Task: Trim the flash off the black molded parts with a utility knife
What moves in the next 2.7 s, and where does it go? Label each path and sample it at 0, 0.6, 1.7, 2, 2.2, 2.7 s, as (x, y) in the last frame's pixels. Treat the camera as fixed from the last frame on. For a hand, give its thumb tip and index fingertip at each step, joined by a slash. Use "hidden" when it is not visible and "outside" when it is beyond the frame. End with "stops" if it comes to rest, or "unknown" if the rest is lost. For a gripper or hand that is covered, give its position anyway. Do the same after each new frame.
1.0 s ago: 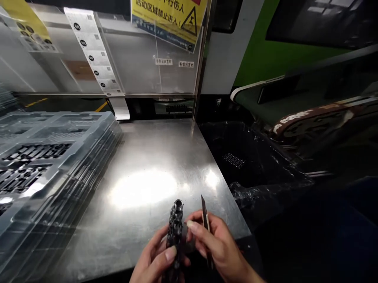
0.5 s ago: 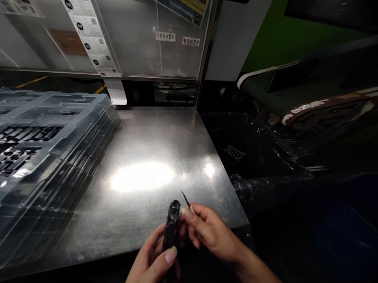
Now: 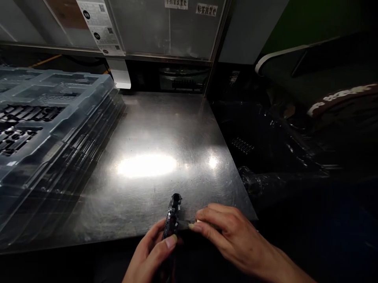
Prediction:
slim utility knife: (201, 225) (200, 221) (200, 221) (200, 222) (204, 211) (211, 203)
right hand: (194, 224)/(197, 235) (194, 218)/(198, 231) (194, 218)/(203, 233) (195, 219)/(201, 231) (201, 216)/(198, 209) (195, 190)/(200, 205)

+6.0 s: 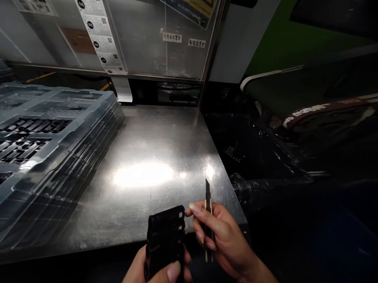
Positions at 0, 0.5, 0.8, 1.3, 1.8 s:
black ribbed molded plastic part: (164, 231) (152, 231) (152, 232) (147, 225) (136, 221)
slim utility knife: (209, 219) (199, 230) (193, 237) (190, 233) (189, 228)

